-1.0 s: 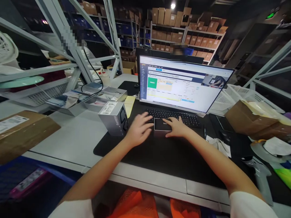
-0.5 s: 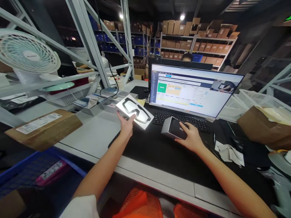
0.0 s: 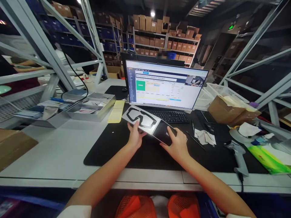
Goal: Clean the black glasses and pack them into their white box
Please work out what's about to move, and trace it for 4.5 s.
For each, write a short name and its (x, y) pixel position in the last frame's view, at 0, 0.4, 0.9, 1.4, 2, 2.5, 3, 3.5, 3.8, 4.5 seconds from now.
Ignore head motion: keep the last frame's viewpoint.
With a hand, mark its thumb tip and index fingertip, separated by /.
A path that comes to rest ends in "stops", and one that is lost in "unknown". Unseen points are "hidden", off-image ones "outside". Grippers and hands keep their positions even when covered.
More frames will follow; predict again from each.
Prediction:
white box sleeve with glasses picture: (141, 119) (138, 119) (138, 119) (155, 126) (151, 137) (160, 136) (159, 133) (161, 133) (165, 135) (166, 138)
grey barcode scanner: (238, 156) (238, 156) (238, 156) (238, 156) (238, 156) (249, 158) (211, 164) (208, 153) (210, 154) (209, 151)
left hand: (138, 120)/(130, 118) (137, 120)/(123, 118) (136, 121)/(130, 119) (155, 136)/(138, 125) (155, 147)/(152, 139) (154, 138)/(150, 124) (152, 136)/(154, 127) (152, 141)/(151, 123) (161, 149)/(151, 126) (160, 156)/(155, 128)
right hand: (163, 142)/(168, 127) (159, 143)/(162, 127) (175, 137)/(180, 126) (167, 138)/(174, 129) (196, 142)/(198, 134) (239, 156)/(245, 158) (203, 176)/(202, 173) (204, 155)/(203, 153) (211, 150)/(211, 153) (207, 126)/(209, 123)

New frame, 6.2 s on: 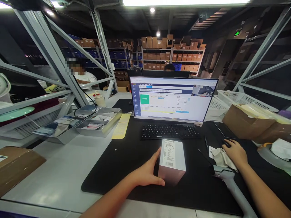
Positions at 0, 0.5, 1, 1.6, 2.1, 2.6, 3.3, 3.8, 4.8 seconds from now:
yellow sticker sheet: (121, 126) (121, 126) (121, 126) (121, 126) (121, 126) (124, 125) (116, 126) (140, 136) (133, 127)
left hand: (164, 188)/(160, 147) (165, 187)/(160, 147) (164, 188)/(160, 147) (165, 188)/(160, 147) (156, 175)/(159, 145) (127, 123)/(122, 123) (121, 121)/(118, 114) (148, 138)/(149, 126) (143, 138)/(148, 136)
right hand: (224, 144)/(224, 140) (224, 144)/(223, 141) (223, 145)/(223, 141) (224, 144)/(224, 140) (225, 144)/(226, 140) (225, 143)/(226, 139) (243, 131)/(239, 128) (151, 122)/(156, 127) (151, 123)/(155, 129)

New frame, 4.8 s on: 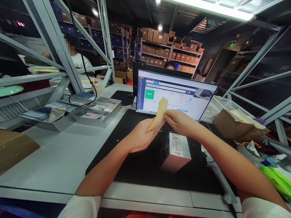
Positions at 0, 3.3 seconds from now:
white box sleeve with glasses picture: (176, 153) (278, 202)
yellow sticker sheet: (157, 118) (244, 205)
left hand: (156, 129)/(160, 128) outside/(265, 213)
right hand: (164, 116)/(168, 123) outside

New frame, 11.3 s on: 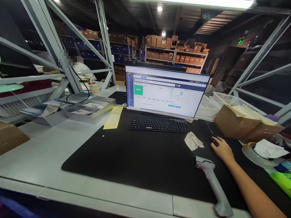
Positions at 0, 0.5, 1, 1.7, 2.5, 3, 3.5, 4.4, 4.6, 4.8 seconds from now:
black computer mouse: (216, 142) (217, 141) (219, 143) (219, 143) (219, 143) (218, 144) (218, 143) (218, 143) (220, 141) (214, 132)
right hand: (213, 142)/(212, 137) (214, 141)/(216, 136) (214, 142)/(216, 137) (214, 142)/(216, 137) (214, 142)/(215, 137) (214, 142)/(214, 137) (214, 142)/(214, 137) (214, 142)/(215, 137) (217, 139)/(219, 135) (207, 130)/(207, 125)

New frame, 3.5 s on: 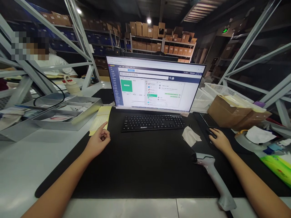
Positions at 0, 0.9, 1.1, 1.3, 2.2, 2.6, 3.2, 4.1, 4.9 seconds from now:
black computer mouse: (213, 134) (213, 134) (214, 133) (211, 126) (213, 136) stops
left hand: (111, 137)/(107, 122) (113, 136)/(111, 125) (116, 134)/(117, 125) (129, 131)/(131, 126) (140, 128)/(137, 122) stops
right hand: (210, 134)/(209, 129) (210, 134)/(210, 129) (213, 132)/(214, 127) (206, 125)/(204, 119) (148, 126)/(146, 123) (146, 127)/(145, 124) (147, 126)/(147, 123) (154, 120)/(158, 117) (153, 121)/(157, 117)

